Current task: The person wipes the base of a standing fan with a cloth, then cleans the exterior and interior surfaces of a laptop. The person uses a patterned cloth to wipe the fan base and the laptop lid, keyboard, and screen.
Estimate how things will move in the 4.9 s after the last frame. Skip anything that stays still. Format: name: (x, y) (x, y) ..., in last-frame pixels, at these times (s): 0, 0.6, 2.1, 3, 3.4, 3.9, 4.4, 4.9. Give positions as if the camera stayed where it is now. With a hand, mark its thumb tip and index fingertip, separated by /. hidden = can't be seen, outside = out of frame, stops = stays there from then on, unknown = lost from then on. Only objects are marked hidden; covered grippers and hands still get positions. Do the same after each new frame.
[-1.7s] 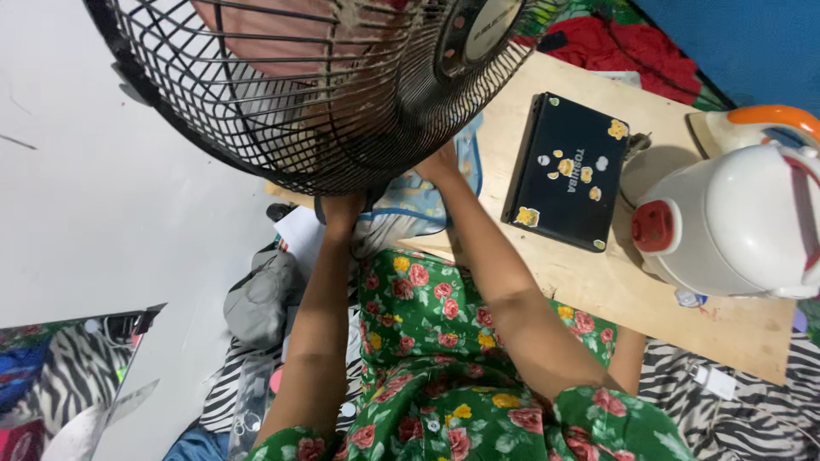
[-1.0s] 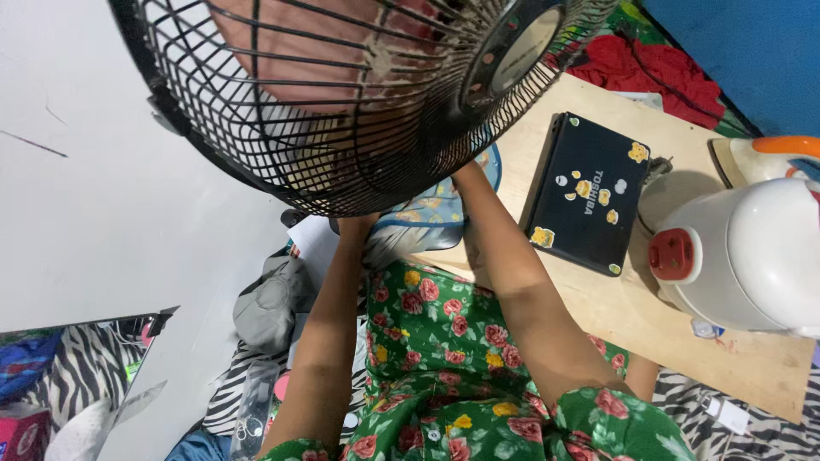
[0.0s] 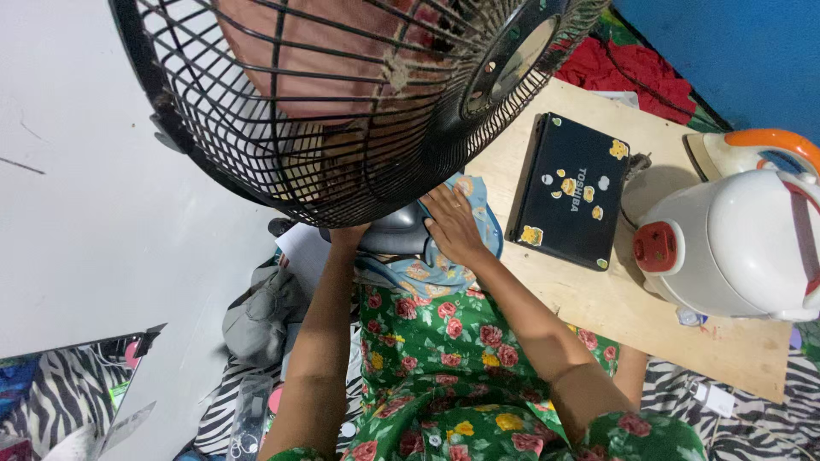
light blue patterned cloth: (438, 260) (432, 258) (427, 263) (423, 204) (427, 264) (423, 233) (420, 206) (419, 231)
left hand: (371, 198)/(358, 180) (368, 195)/(357, 172) (368, 192)/(355, 171) (369, 175)/(368, 160) (365, 183)/(362, 167) (366, 180)/(363, 162) (364, 176)/(360, 159) (366, 192)/(356, 171)
right hand: (430, 215)/(423, 189) (413, 214)/(413, 189) (411, 234)/(417, 194) (424, 137)/(432, 120) (412, 235)/(412, 200) (417, 182)/(420, 153) (419, 140)/(425, 117) (427, 168)/(427, 146)

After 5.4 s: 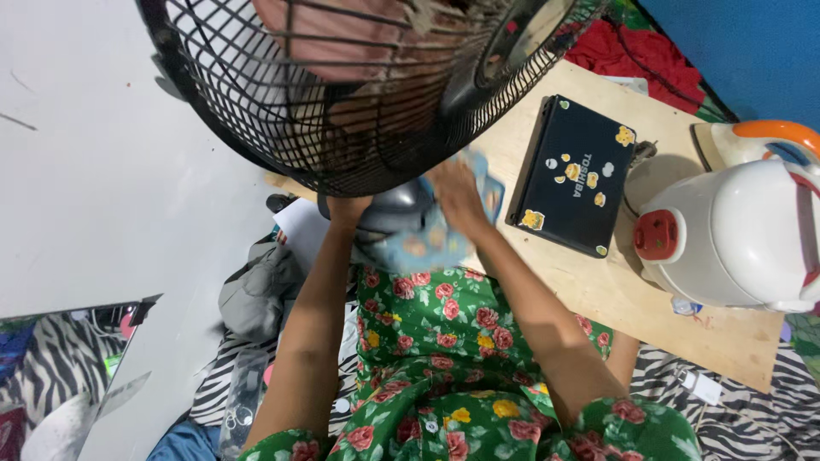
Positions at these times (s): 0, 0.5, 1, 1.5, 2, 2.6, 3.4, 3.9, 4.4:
light blue patterned cloth: (433, 236) (421, 201) (435, 252) (425, 217) (426, 223) (431, 232) (428, 258) (421, 253) (415, 247)
black fan with pink blades: (356, 97) (360, 89) (351, 97) (355, 95) (359, 98) (345, 103) (331, 90) (333, 105) (343, 118)
right hand: (438, 189)/(425, 164) (421, 137)/(427, 109) (427, 212)/(425, 182) (422, 160)/(427, 129) (432, 147)/(437, 125) (423, 164)/(433, 133) (434, 215)/(440, 179) (400, 238)/(414, 201) (408, 220)/(430, 182)

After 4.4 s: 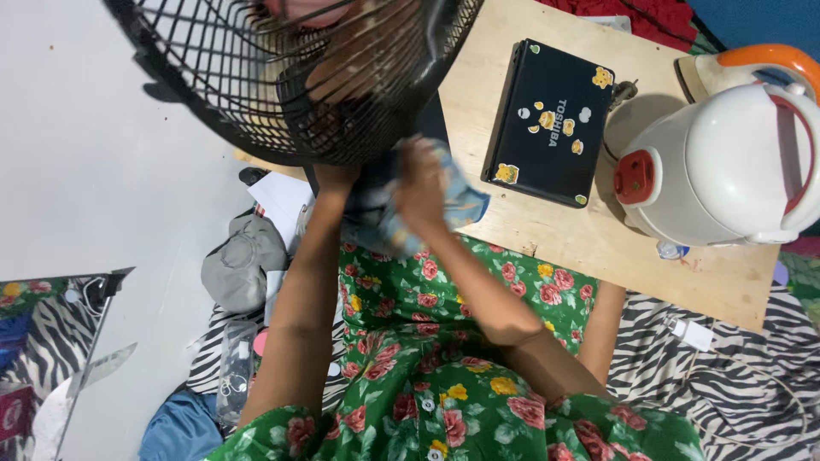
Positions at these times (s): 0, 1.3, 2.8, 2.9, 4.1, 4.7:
light blue patterned cloth: (400, 209) (426, 209) (400, 217) (410, 207) (404, 221) (405, 228)
black fan with pink blades: (314, 83) (353, 82) (346, 78) (344, 79) (335, 77) (320, 65)
right hand: (391, 182)/(408, 141) (373, 204)/(390, 170) (387, 197)/(396, 166) (406, 161)/(426, 127) (396, 193)/(413, 149) (395, 211)/(412, 166)

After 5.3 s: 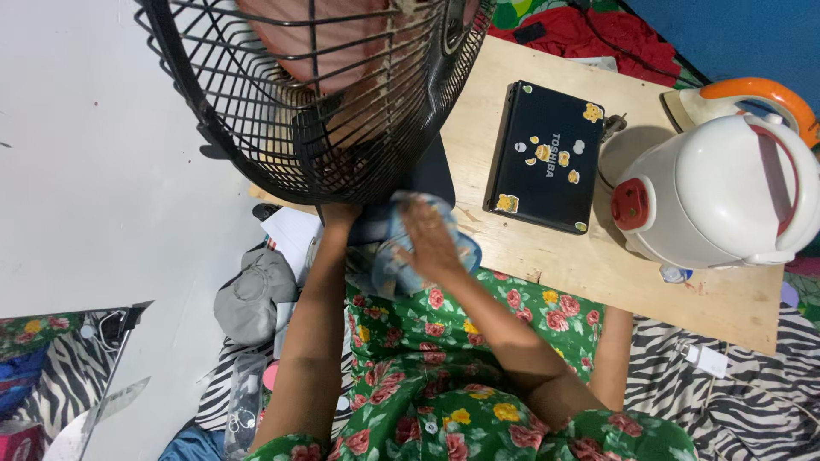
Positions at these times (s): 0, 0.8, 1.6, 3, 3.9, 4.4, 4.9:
light blue patterned cloth: (402, 252) (405, 248) (411, 239) (401, 248) (406, 239) (402, 242) (397, 222)
right hand: (392, 246)/(402, 200) (397, 233)/(417, 186) (409, 208)/(429, 161) (396, 242)/(411, 193) (394, 220)/(412, 173) (398, 231)/(414, 183) (401, 165)/(401, 130)

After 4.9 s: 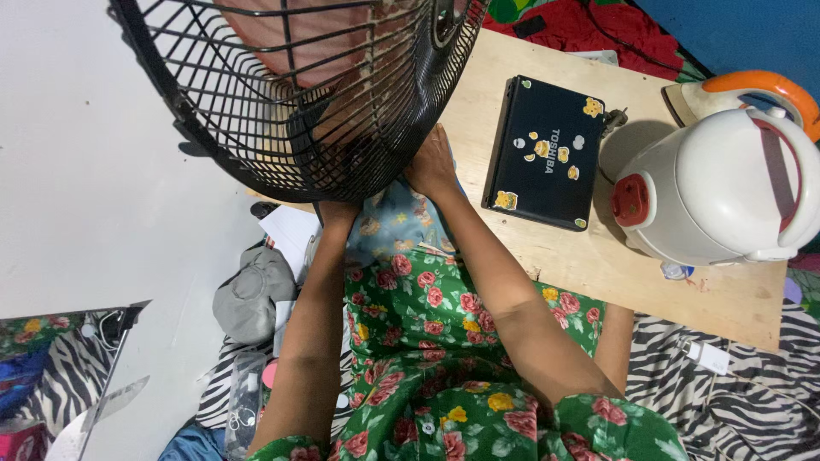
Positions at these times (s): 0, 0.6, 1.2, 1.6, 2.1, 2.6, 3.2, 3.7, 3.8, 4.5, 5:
light blue patterned cloth: (397, 220) (404, 237) (399, 245) (402, 223) (403, 246) (400, 225) (402, 219) (405, 247) (405, 239) (402, 246) (402, 228)
right hand: (402, 163)/(402, 126) (402, 208)/(415, 166) (400, 228)/(416, 186) (402, 166)/(409, 130) (397, 224)/(410, 182) (414, 192)/(416, 148) (409, 161)/(412, 127) (404, 225)/(407, 187) (407, 199)/(410, 162) (399, 222)/(405, 181) (401, 168)/(406, 135)

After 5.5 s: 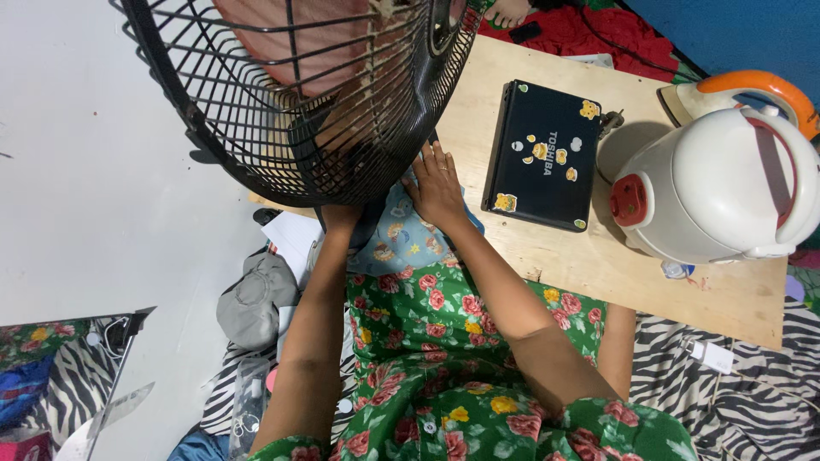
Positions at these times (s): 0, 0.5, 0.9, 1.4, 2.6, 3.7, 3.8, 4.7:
light blue patterned cloth: (407, 236) (407, 234) (406, 235) (407, 234) (420, 244) (445, 239) (452, 241) (458, 237)
black fan with pink blades: (311, 105) (312, 98) (315, 99) (310, 99) (279, 23) outside outside outside
left hand: (361, 183)/(348, 161) (361, 183)/(351, 161) (362, 182)/(351, 160) (362, 183)/(350, 162) (384, 173)/(353, 150) (367, 159)/(348, 128) (367, 159)/(345, 130) (419, 196)/(397, 155)
right hand: (406, 180)/(413, 148) (405, 180)/(412, 148) (405, 180)/(413, 147) (406, 181)/(414, 150) (426, 227)/(429, 194) (466, 220)/(466, 200) (485, 220)/(487, 200) (495, 209)/(497, 194)

